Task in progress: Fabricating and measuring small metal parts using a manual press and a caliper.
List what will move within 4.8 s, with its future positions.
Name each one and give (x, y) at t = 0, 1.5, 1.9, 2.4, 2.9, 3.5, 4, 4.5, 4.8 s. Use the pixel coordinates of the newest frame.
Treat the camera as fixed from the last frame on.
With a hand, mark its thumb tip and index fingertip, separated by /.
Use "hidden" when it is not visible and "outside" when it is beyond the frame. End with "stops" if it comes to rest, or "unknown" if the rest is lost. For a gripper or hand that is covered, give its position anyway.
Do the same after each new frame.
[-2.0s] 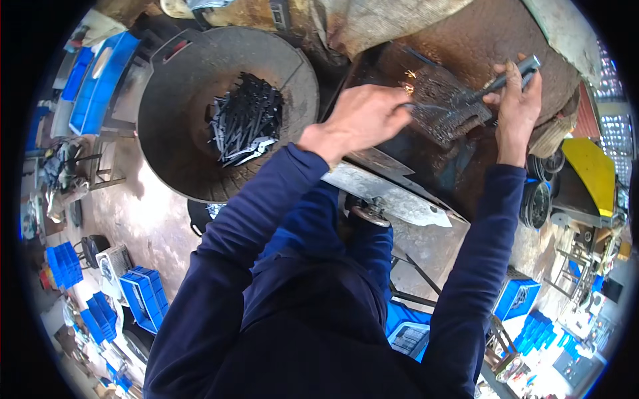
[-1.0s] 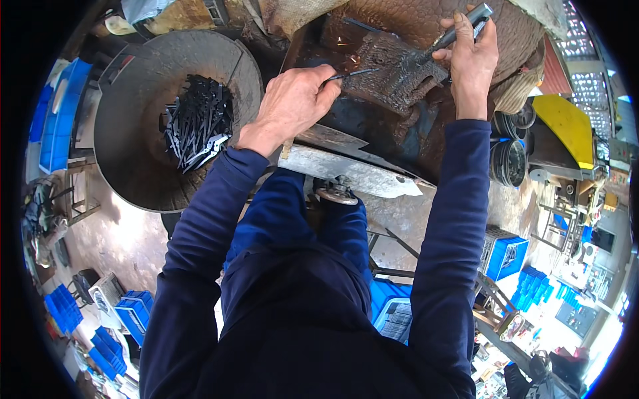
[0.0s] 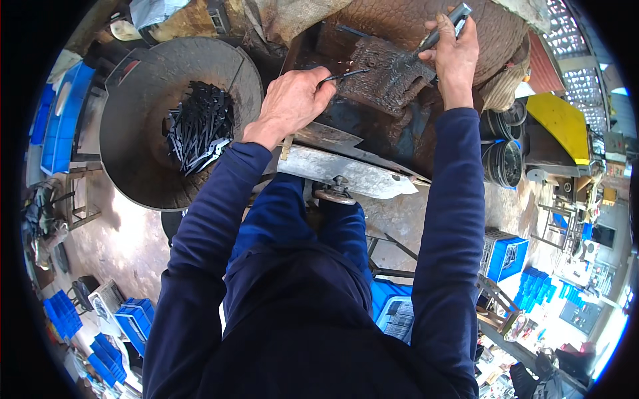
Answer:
rusty hinged jig with steel lever handle: (397, 70) (377, 135) stops
small stack of toothed metal plier halves: (460, 27) (427, 155) (419, 123) (437, 143) (439, 191) (434, 189) (432, 199) (383, 220) (374, 220)
dark metal plier half: (341, 75) (361, 82) (386, 78) (362, 63) (370, 95) (372, 97) (358, 89) stops
dark metal plier half: (352, 31) (369, 97) (419, 87) (422, 123) (431, 174) (426, 169) hidden hidden hidden
left hand: (329, 85)/(326, 82) (348, 85)/(348, 82) (386, 94)/(386, 106) (347, 64)/(346, 65) (352, 93)/(361, 91) (353, 94)/(362, 90) (310, 76)/(320, 70) (298, 105)/(309, 97) (318, 102)/(318, 101)
right hand: (443, 15)/(447, 12) (421, 134)/(413, 124) (419, 97)/(411, 87) (440, 121)/(427, 113) (457, 166)/(443, 159) (455, 166)/(442, 158) (437, 178)/(427, 170) (376, 210)/(371, 193) (360, 210)/(362, 192)

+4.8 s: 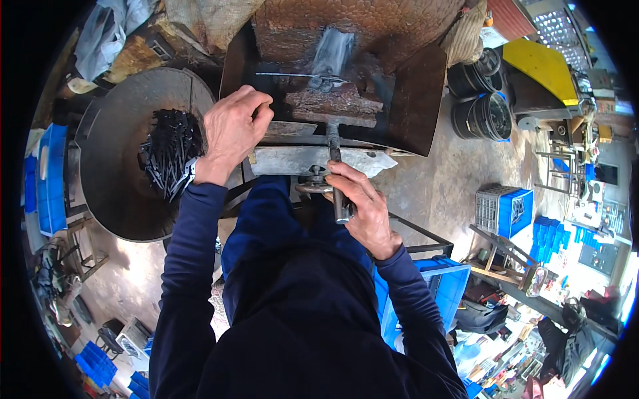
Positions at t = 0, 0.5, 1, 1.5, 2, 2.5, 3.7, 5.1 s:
rusty hinged jig with steel lever handle: (332, 116) (338, 85) (338, 60) (335, 55) (335, 53) (338, 51) stops
small stack of toothed metal plier halves: (349, 204) (390, 124) (409, 26) (407, 10) outside outside stops
dark metal plier half: (302, 75) hidden hidden hidden (293, 22) (293, 19) hidden hidden
small bunch of black plier halves: hidden hidden hidden hidden hidden hidden (173, 170) (183, 97)
left hand: (264, 100)/(265, 99) (268, 96)/(258, 107) (277, 101)/(262, 112) (278, 100)/(264, 112) (266, 105)/(260, 113) (178, 178)/(174, 172) (188, 180)/(178, 174) (180, 115)/(195, 103)
right hand: (334, 197)/(329, 179) (348, 118)/(356, 91) (374, 13)/(382, 5) outside outside outside outside outside

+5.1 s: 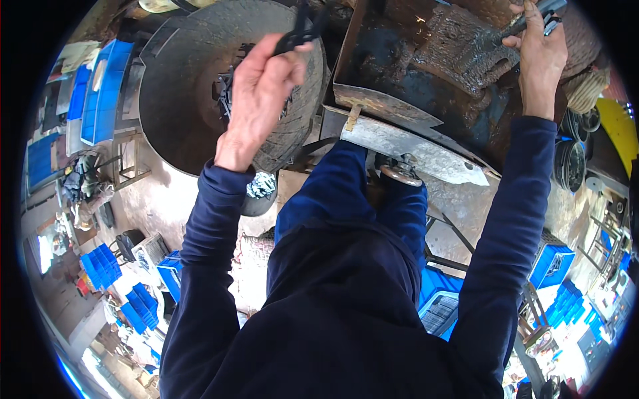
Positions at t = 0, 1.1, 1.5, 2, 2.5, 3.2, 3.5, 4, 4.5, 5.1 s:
small bunch of black plier halves: (298, 35) (470, 110) (475, 99) (424, 65) (432, 62) stops
left hand: (289, 54)/(309, 46) (454, 117)/(447, 108) (457, 107)/(450, 96) (414, 73)/(407, 64) stops
right hand: (530, 9)/(531, 15) (529, 8)/(528, 10) (526, 5)/(524, 6) (522, 1)/(520, 2) (523, 2)/(522, 2) (514, 6)/(515, 9) stops

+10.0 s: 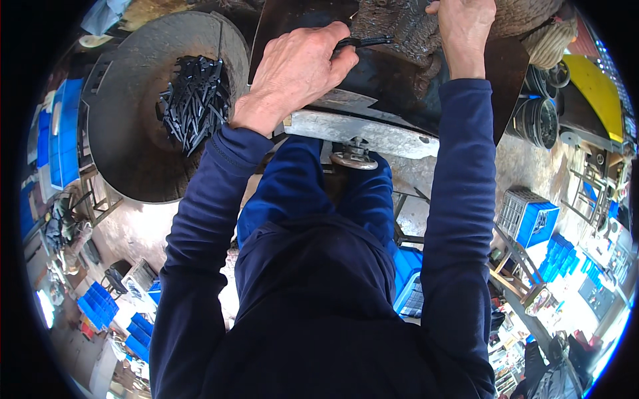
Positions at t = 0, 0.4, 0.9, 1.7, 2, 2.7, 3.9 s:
rusty hinged jig with steel lever handle: (404, 22) (401, 19) (404, 11) (395, 89) stops
small stack of toothed metal plier halves: hidden hidden hidden (398, 160) (437, 153) (455, 109) (470, 153)
dark metal plier half: hidden hidden outside (394, 44) (392, 43) (445, 31) (457, 120)
small bunch of black plier halves: (360, 42) (358, 39) (355, 31) (389, 6) (374, 29) (404, 8) (375, 31)
left hand: (348, 52)/(336, 45) (347, 51)/(334, 41) (344, 43)/(338, 30) (373, 17)/(373, 6) (371, 34)/(373, 24) (401, 31)/(396, 43) (361, 38)/(366, 32)
right hand: outside outside outside (386, 157)/(385, 138) (409, 154)/(403, 136) (467, 75)/(452, 61) (486, 114)/(465, 104)

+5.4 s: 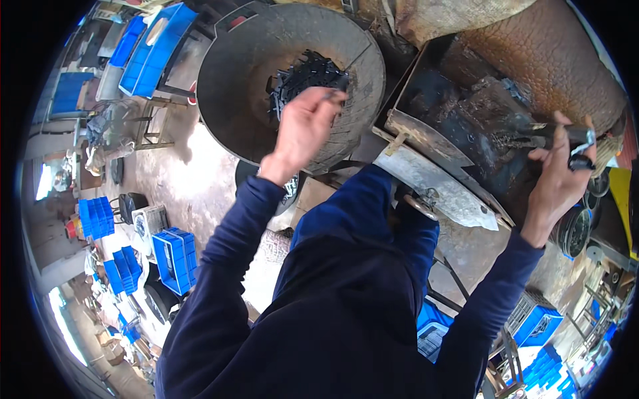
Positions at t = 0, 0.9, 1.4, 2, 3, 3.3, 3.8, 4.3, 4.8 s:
rusty hinged jig with steel lever handle: (504, 125) (507, 109) stops
small stack of toothed metal plier halves: (581, 158) (591, 105) (587, 108) (586, 100) (590, 105) (589, 102) (588, 101) stops
small bunch of black plier halves: (514, 90) (481, 52) hidden hidden (481, 52) (478, 50) (481, 52) stops
handful of black plier halves: hidden (270, 97) (274, 96) (269, 92) (284, 84) (293, 86) (294, 92) (288, 89) (254, 79)
left hand: (332, 103)/(339, 97) (282, 104)/(269, 111) (284, 100)/(280, 109) (280, 100)/(276, 107) (285, 84)/(278, 92) (298, 92)/(294, 89) (306, 104)/(304, 97) (295, 112)/(288, 104) (264, 93)/(259, 91)
right hand: (562, 127)/(579, 117) (569, 80)/(575, 75) (568, 82)/(576, 76) (566, 75)/(576, 72) stops

